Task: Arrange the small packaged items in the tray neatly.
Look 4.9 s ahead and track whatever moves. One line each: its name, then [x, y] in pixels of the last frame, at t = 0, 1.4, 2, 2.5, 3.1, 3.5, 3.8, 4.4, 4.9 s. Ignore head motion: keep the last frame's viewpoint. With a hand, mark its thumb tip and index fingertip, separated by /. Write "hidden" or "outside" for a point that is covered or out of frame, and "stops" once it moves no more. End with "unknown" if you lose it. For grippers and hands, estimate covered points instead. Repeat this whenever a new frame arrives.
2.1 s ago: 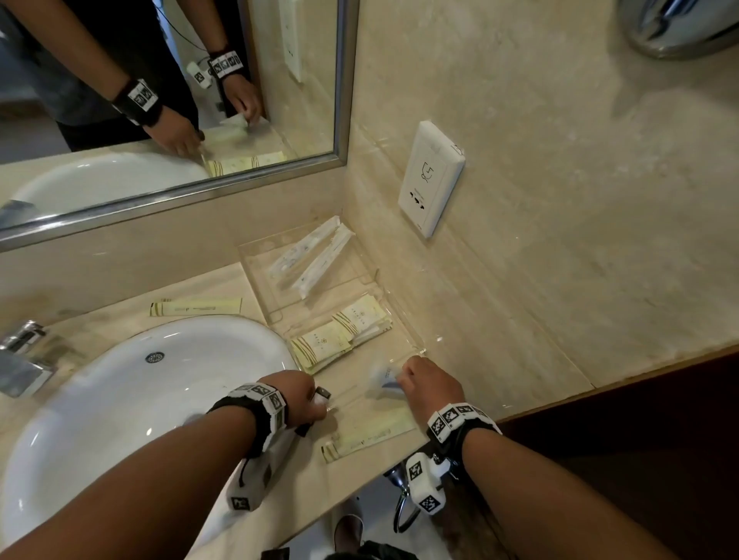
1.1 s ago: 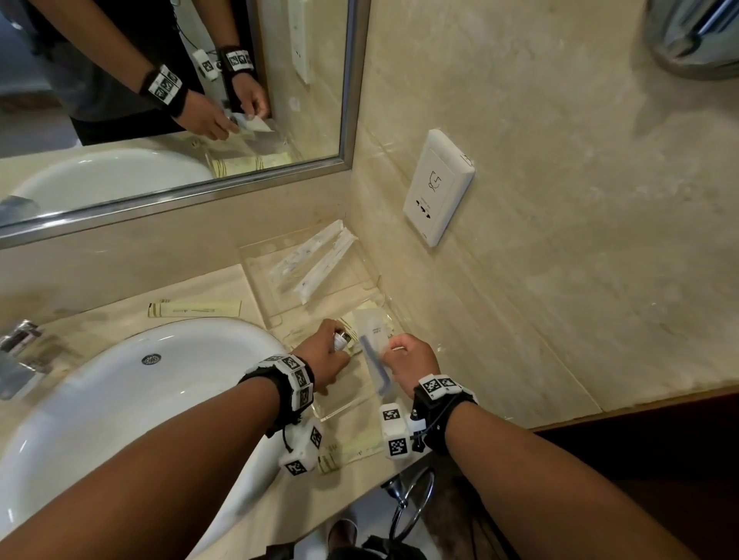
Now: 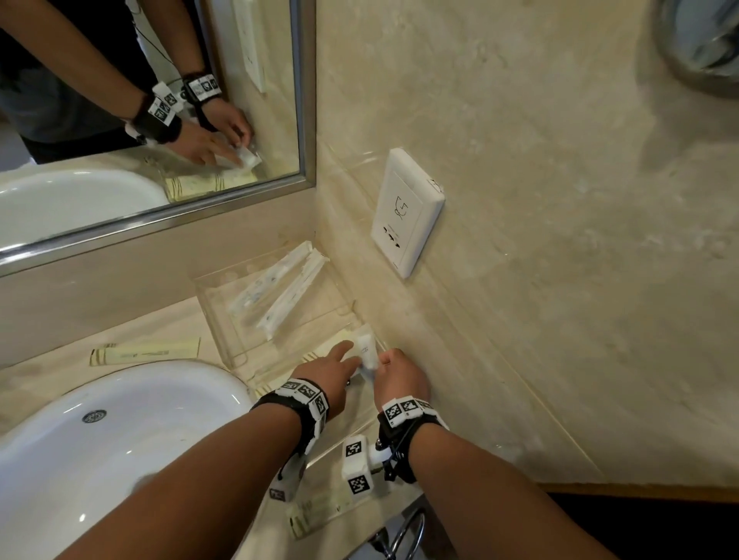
small bottle with black cap: hidden hidden hidden hidden [307, 408] [303, 429] [311, 430] [306, 419] [298, 427]
left hand: [337, 383]/[359, 359] [338, 381]/[361, 345] [334, 376]/[359, 341] [326, 349]/[327, 350] [303, 403]/[297, 399] [293, 430]/[290, 422] [301, 429]/[290, 428] [280, 429]/[282, 422] [275, 436]/[275, 427]
right hand: [387, 361]/[382, 359] [354, 389]/[367, 350] [359, 403]/[367, 357] [312, 408]/[323, 393] [320, 413]/[314, 407] [323, 427]/[316, 428] [327, 423]/[319, 418] [333, 406]/[322, 399] [349, 437]/[343, 429]

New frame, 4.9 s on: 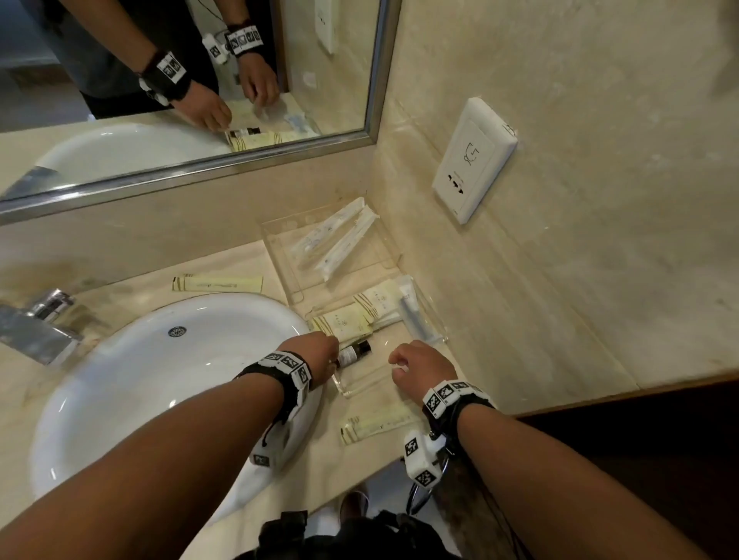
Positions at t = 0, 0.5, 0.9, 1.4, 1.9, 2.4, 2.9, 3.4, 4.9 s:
long yellow sachet: [379, 424] [379, 424] [367, 430] [286, 388] [213, 341] [199, 281] [201, 277] [153, 335] outside
long yellow sachet: [217, 283] [217, 283] [217, 283] [217, 283] [217, 283] [217, 283] [203, 280] [154, 336] outside
left hand: [332, 359]/[331, 353] [325, 365]/[329, 349] [310, 375]/[313, 357] [272, 355]/[279, 338] [194, 342]/[195, 345] [163, 322]/[151, 296] [166, 331]/[158, 312] [139, 375]/[121, 349] outside
right hand: [396, 367]/[390, 361] [389, 427]/[374, 405] [395, 423]/[387, 406] [301, 387]/[302, 379] [214, 340]/[222, 334] [224, 285]/[225, 283] [232, 280]/[224, 275] [177, 340]/[171, 328] outside

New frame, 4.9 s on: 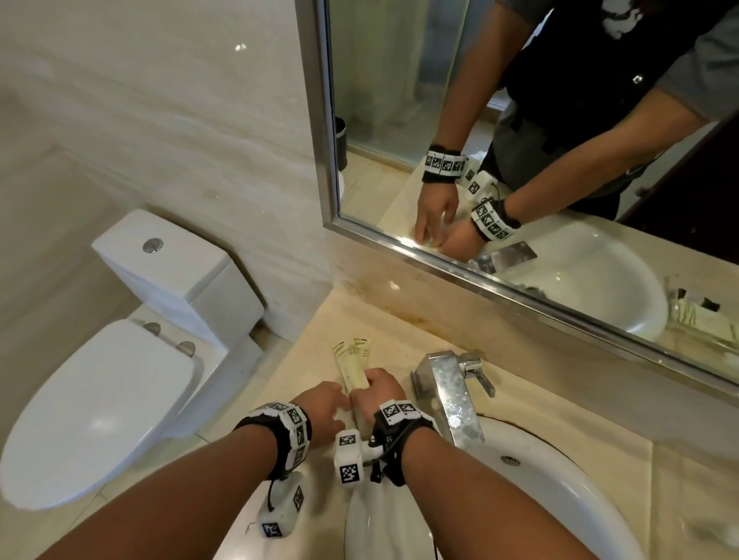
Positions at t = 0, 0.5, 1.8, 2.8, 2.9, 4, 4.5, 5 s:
long yellow sachet: [353, 365] [361, 387] outside outside outside outside outside outside
long yellow sachet: [350, 366] [358, 387] outside outside outside hidden hidden hidden
long yellow sachet: [358, 368] [364, 397] outside outside outside hidden hidden hidden
left hand: [343, 422]/[349, 404] [342, 432]/[354, 426] outside outside outside outside outside outside
right hand: [355, 394]/[357, 381] [370, 426]/[366, 407] outside outside outside outside outside outside

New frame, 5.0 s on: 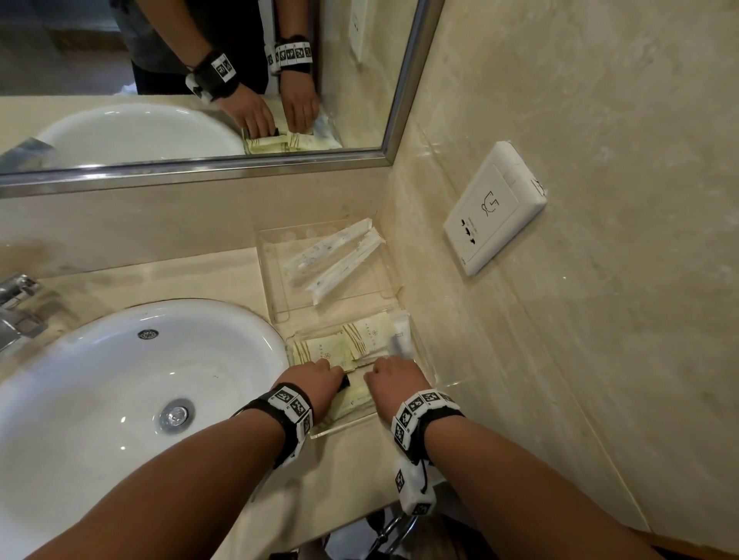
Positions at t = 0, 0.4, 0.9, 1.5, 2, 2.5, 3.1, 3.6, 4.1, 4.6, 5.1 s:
long yellow sachet: [354, 396] [355, 399] [351, 400] [347, 398] [355, 393] [361, 387] [343, 405] [343, 407] [369, 379] [349, 403] [349, 403]
left hand: [320, 391]/[331, 375] [327, 382]/[336, 369] [328, 380]/[334, 368] [326, 384]/[333, 367] [324, 396]/[326, 379] [334, 384]/[332, 372] [332, 389]/[329, 374] [336, 378]/[335, 365] [335, 380]/[333, 367] [336, 386]/[350, 341] [338, 382]/[350, 348]
right hand: [386, 393]/[377, 384] [383, 377]/[375, 373] [373, 381]/[375, 391] [364, 393]/[365, 391] [372, 393]/[373, 383] [375, 390]/[386, 392] [374, 396]/[368, 395] [368, 401]/[355, 394] [361, 406]/[360, 404] [380, 380]/[379, 330] [376, 381]/[374, 330]

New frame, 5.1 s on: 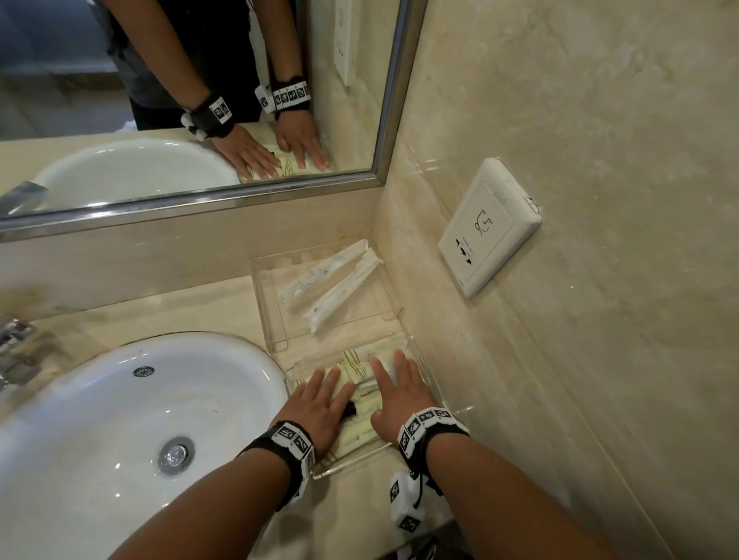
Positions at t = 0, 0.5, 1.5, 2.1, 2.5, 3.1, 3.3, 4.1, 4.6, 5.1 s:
white wrapped toothbrush: [324, 269] [324, 269] [335, 262] [327, 276] [320, 289] [329, 330] [330, 332] [336, 356] [344, 363] [357, 373]
white wrapped toothbrush: [343, 290] [343, 290] [346, 293] [337, 305] [336, 341] [370, 387] [370, 393] [375, 423] [372, 425] [372, 428]
left hand: [340, 412]/[352, 375] [332, 373]/[325, 333] [295, 286]/[297, 279] [291, 299]/[294, 287] [286, 325]/[281, 330] [288, 362]/[287, 364] [297, 365]/[289, 366] [309, 377]/[290, 386] [317, 384]/[297, 394] [330, 392]/[315, 396]
right hand: [380, 410]/[376, 355] [360, 371]/[354, 324] [348, 299]/[338, 283] [334, 304]/[331, 299] [338, 335]/[335, 333] [356, 388]/[349, 383] [351, 396]/[353, 393] [357, 423]/[360, 425] [362, 433]/[346, 421] [366, 433]/[355, 417]

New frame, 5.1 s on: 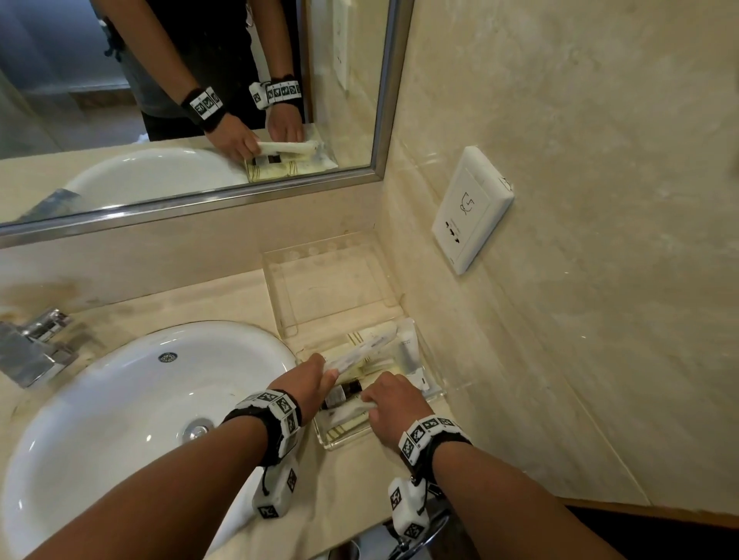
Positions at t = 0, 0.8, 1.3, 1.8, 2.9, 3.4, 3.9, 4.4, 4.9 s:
white wrapped toothbrush: [361, 351] [377, 386] [379, 387] [382, 384] hidden hidden hidden hidden hidden
left hand: [337, 368]/[324, 373] [348, 403]/[346, 386] [338, 404]/[342, 400] [360, 394]/[354, 369] [369, 375]/[362, 344] [373, 385]/[364, 360] [381, 387]/[364, 350] [388, 385]/[364, 344] [375, 377]/[366, 346]
right hand: [371, 406]/[361, 393] [408, 390]/[404, 367] [417, 392]/[401, 364] [407, 379]/[403, 348] [371, 357]/[367, 332] [373, 360]/[366, 338] [374, 362]/[371, 342] [373, 356]/[369, 343] [375, 355]/[370, 344]

